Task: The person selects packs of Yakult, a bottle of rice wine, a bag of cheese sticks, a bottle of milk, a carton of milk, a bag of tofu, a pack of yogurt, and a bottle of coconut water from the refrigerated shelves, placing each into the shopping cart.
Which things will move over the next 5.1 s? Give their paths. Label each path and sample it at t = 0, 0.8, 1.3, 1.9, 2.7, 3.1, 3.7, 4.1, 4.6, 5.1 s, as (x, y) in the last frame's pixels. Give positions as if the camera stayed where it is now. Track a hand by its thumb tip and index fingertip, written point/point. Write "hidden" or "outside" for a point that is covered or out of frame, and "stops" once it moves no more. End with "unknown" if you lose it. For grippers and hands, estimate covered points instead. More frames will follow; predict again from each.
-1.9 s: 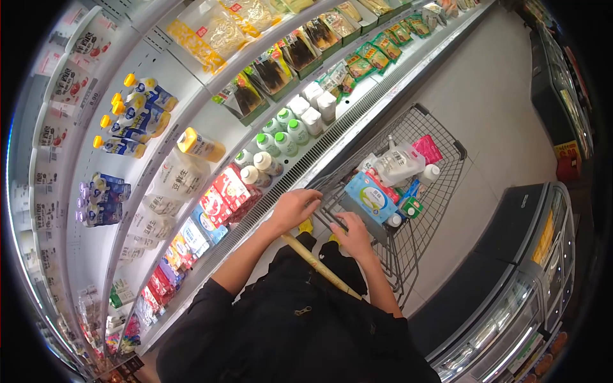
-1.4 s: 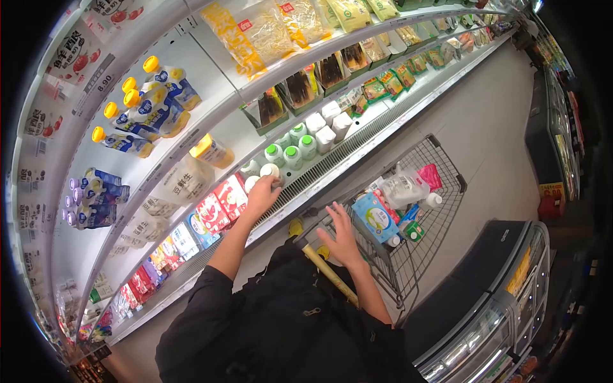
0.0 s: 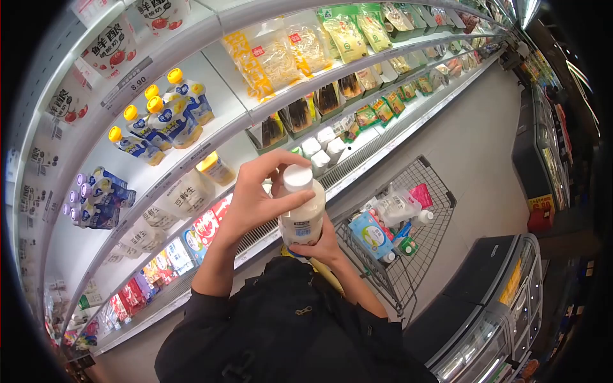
white milk bottle with blue base: (301, 209) (381, 244) (380, 238) (355, 227) (317, 206) (368, 206) (421, 215) (422, 185) (415, 173) (411, 177)
left hand: (306, 195)/(303, 169) (387, 247)/(383, 212) (373, 237)/(373, 212) (348, 213)/(358, 210) (306, 191)/(324, 195) (363, 225)/(366, 193) (398, 222)/(406, 199) (367, 207)/(364, 200) stops
right hand: (289, 248)/(301, 206) (389, 271)/(355, 248) (383, 270)/(369, 238) (348, 258)/(377, 229) (317, 226)/(340, 204) (354, 221)/(393, 200) (421, 209)/(435, 208) (422, 180)/(433, 181) (410, 171)/(424, 168) (407, 177)/(427, 174)

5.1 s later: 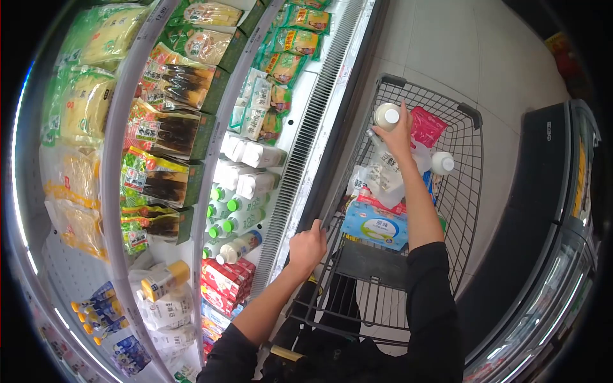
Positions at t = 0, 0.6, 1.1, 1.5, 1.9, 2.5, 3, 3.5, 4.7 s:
white milk bottle with blue base: (385, 120) (375, 148) stops
wire shopping cart with yellow handle: (404, 206) (402, 210) (408, 209) (396, 221) (392, 222) (400, 219) (417, 201) (427, 185) (412, 177)
left hand: (323, 231)/(319, 226) (323, 233)/(316, 231) (315, 256)/(309, 238) (292, 306)/(295, 285) (283, 314)/(290, 300) (282, 314)/(286, 302) (295, 327)/(299, 314) (306, 310)/(309, 297) (234, 232)/(219, 222)
right hand: (376, 128)/(406, 102) (369, 213)/(386, 191) (353, 264)/(362, 247) (306, 323)/(311, 306) (292, 337)/(295, 319) (299, 327)/(300, 312) (324, 312)/(328, 296) (337, 292)/(343, 278) (311, 286)/(312, 266)

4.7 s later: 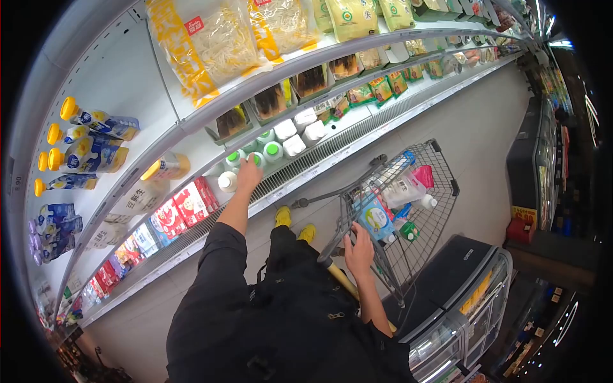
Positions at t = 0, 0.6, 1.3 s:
green-capped coconut water bottle: (256, 162) (267, 176) (350, 238)
left hand: (262, 170)/(252, 153) (269, 180)/(260, 171) (374, 235)/(379, 204)
right hand: (347, 237)/(355, 224) (304, 208)/(310, 189) (347, 286)/(348, 237)

